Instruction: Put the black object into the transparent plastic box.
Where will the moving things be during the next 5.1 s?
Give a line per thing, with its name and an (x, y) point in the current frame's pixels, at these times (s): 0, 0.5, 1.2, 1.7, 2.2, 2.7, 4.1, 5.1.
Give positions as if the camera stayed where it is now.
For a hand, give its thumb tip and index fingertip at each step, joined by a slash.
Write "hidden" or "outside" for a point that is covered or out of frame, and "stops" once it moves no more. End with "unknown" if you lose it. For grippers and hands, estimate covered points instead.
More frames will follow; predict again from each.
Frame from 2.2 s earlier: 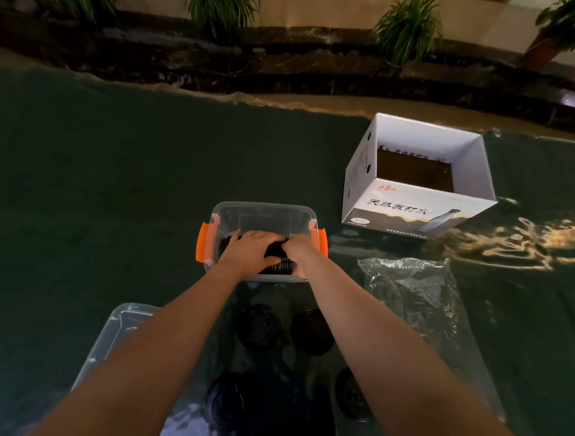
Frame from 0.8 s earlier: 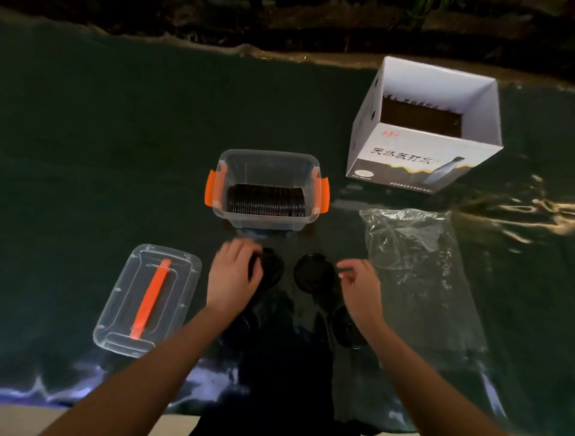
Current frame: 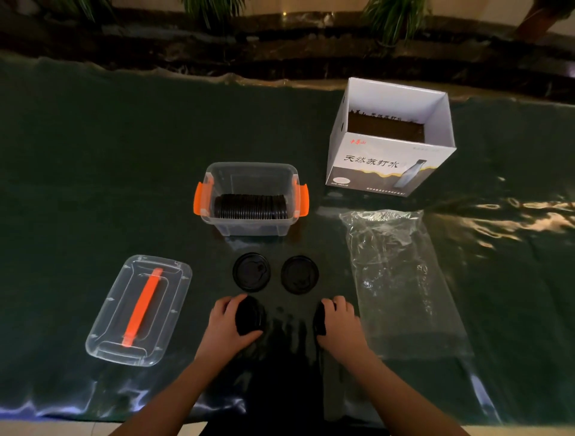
black cup lid: (247, 316) (269, 294) (233, 305) (230, 308) (250, 306) (257, 298) (218, 301) (231, 274)
black cup lid: (322, 319) (276, 283) hidden hidden hidden hidden hidden hidden
black cup lid: (299, 274) (299, 274) (295, 272) (286, 280) (257, 292) (260, 295) hidden hidden
black cup lid: (252, 271) (252, 271) (252, 271) (252, 271) (252, 271) (252, 271) (239, 272) hidden
left hand: (262, 334)/(247, 297) (257, 280)/(283, 280) (228, 284)/(257, 293) (217, 287)/(251, 297) (241, 279)/(274, 291) (248, 272)/(281, 287) (207, 280)/(238, 286) (233, 247)/(248, 259)
right hand: (317, 330)/(322, 298) (278, 288)/(293, 286) (289, 273)/(292, 260) (293, 297)/(280, 261) (258, 278)/(252, 270) (262, 275)/(256, 267) (223, 263)/(237, 258) (218, 278)/(222, 259)

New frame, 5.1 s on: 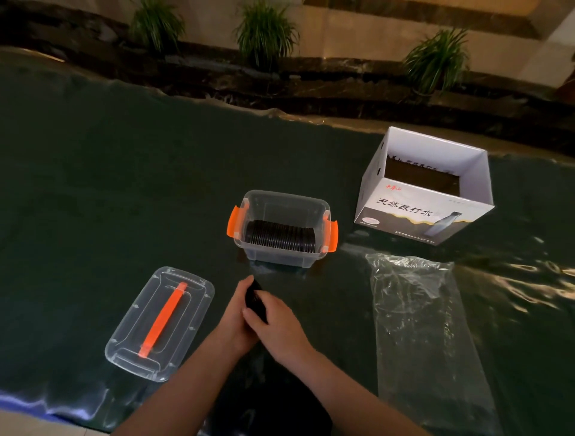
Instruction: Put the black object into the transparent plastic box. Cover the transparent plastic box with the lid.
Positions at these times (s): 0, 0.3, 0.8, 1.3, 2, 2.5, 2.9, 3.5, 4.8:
black cup lid: (256, 302) (291, 247) (325, 216) (313, 226) (300, 241) (302, 240) (303, 239) hidden hidden
clear box lid with orange handle: (162, 322) (162, 322) (162, 322) (162, 322) (162, 322) (162, 322) (162, 322) (162, 322) (185, 223)
left hand: (262, 276)/(275, 290) (286, 227)/(299, 233) (310, 242)/(320, 239) (301, 244)/(303, 233) (303, 250)/(304, 222) (304, 251)/(305, 223) (304, 251)/(305, 222) (304, 247)/(306, 222) (187, 235)/(197, 214)
right hand: (245, 305)/(250, 286) (282, 258)/(286, 238) (321, 216)/(328, 205) (309, 227)/(321, 217) (302, 225)/(306, 228) (298, 219)/(297, 227) (304, 221)/(300, 222) (330, 237)/(324, 228) (316, 331)/(306, 325)

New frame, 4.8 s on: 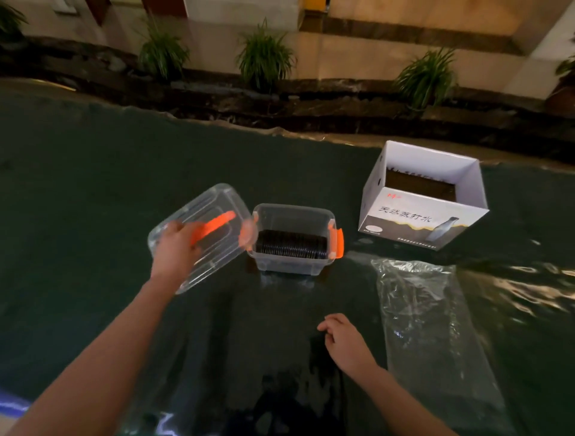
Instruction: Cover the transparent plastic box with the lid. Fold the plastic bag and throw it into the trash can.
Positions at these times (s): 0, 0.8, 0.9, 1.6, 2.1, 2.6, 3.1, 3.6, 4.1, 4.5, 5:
clear box lid with orange handle: (201, 236) (294, 226) (294, 225) (293, 232) stops
clear plastic bag: (433, 340) (433, 340) (433, 340) (433, 340) (433, 340) (417, 338) (411, 367) (406, 346) (403, 332) (385, 324) (389, 332)
left hand: (206, 245)/(215, 225) (289, 232)/(302, 218) (290, 232)/(302, 218) (290, 246)/(302, 224) (366, 298)/(366, 275) (396, 354)/(391, 360) (387, 344)/(383, 346) (372, 328)/(371, 327) (391, 307)/(387, 292) (414, 240)/(415, 252) (435, 262)/(435, 240)
right hand: (328, 332)/(318, 328) (356, 335)/(343, 330) (354, 334)/(342, 327) (364, 344)/(352, 338) (482, 376)/(477, 360) (483, 408)/(478, 395) outside (463, 281)/(452, 281) (479, 265)/(471, 265) (466, 302)/(465, 292) (465, 284)/(461, 278)

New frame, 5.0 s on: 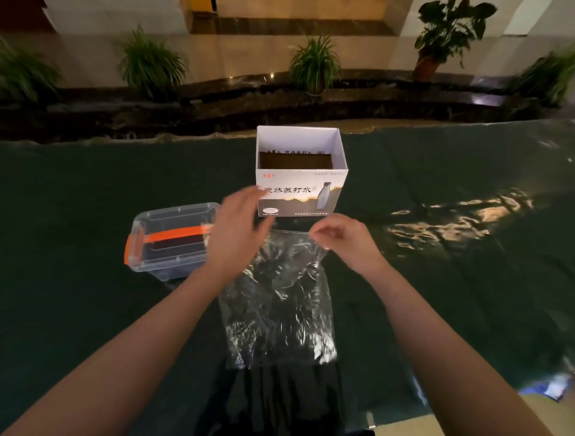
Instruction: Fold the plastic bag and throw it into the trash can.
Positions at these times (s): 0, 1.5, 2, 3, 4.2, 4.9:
clear plastic bag: (277, 298) (269, 275) (265, 276) (304, 262) (297, 301) (304, 282)
left hand: (279, 223)/(278, 204) (222, 210)/(226, 215) (212, 206)/(216, 210) (254, 249)/(258, 254) (239, 265)/(246, 265) (233, 303)/(237, 306)
right hand: (309, 235)/(306, 231) (317, 266)/(319, 263) (333, 262)/(334, 261) (362, 214)/(354, 214) (351, 277)/(350, 277) (320, 285)/(315, 271)

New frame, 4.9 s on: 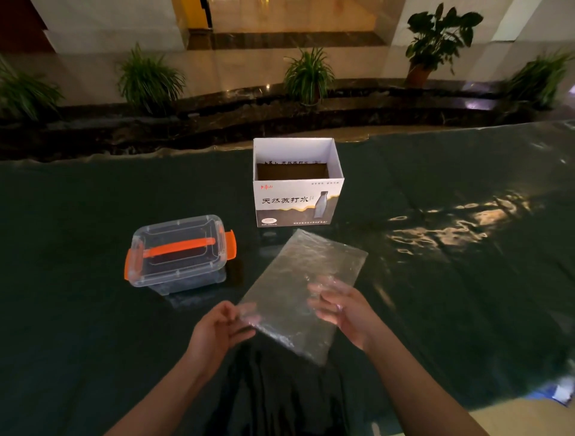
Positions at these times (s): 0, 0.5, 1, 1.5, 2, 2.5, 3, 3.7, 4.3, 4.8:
clear plastic bag: (304, 292) (293, 310) (302, 297) (308, 303) (316, 320) (325, 335) (343, 350) outside outside hidden
left hand: (234, 316)/(237, 319) (258, 302)/(270, 295) (253, 309)/(270, 300) (280, 298)/(285, 296) (281, 309)/(298, 309) (317, 347)/(299, 294) (339, 361)/(322, 308) outside/(412, 423) (393, 431)/(408, 410) (393, 431)/(409, 411)
right hand: (319, 295)/(314, 281) (323, 294)/(311, 288) (354, 269)/(334, 265) (315, 305)/(312, 297) (330, 316)/(331, 312) (347, 315)/(337, 310) (367, 372)/(361, 359) outside outside outside

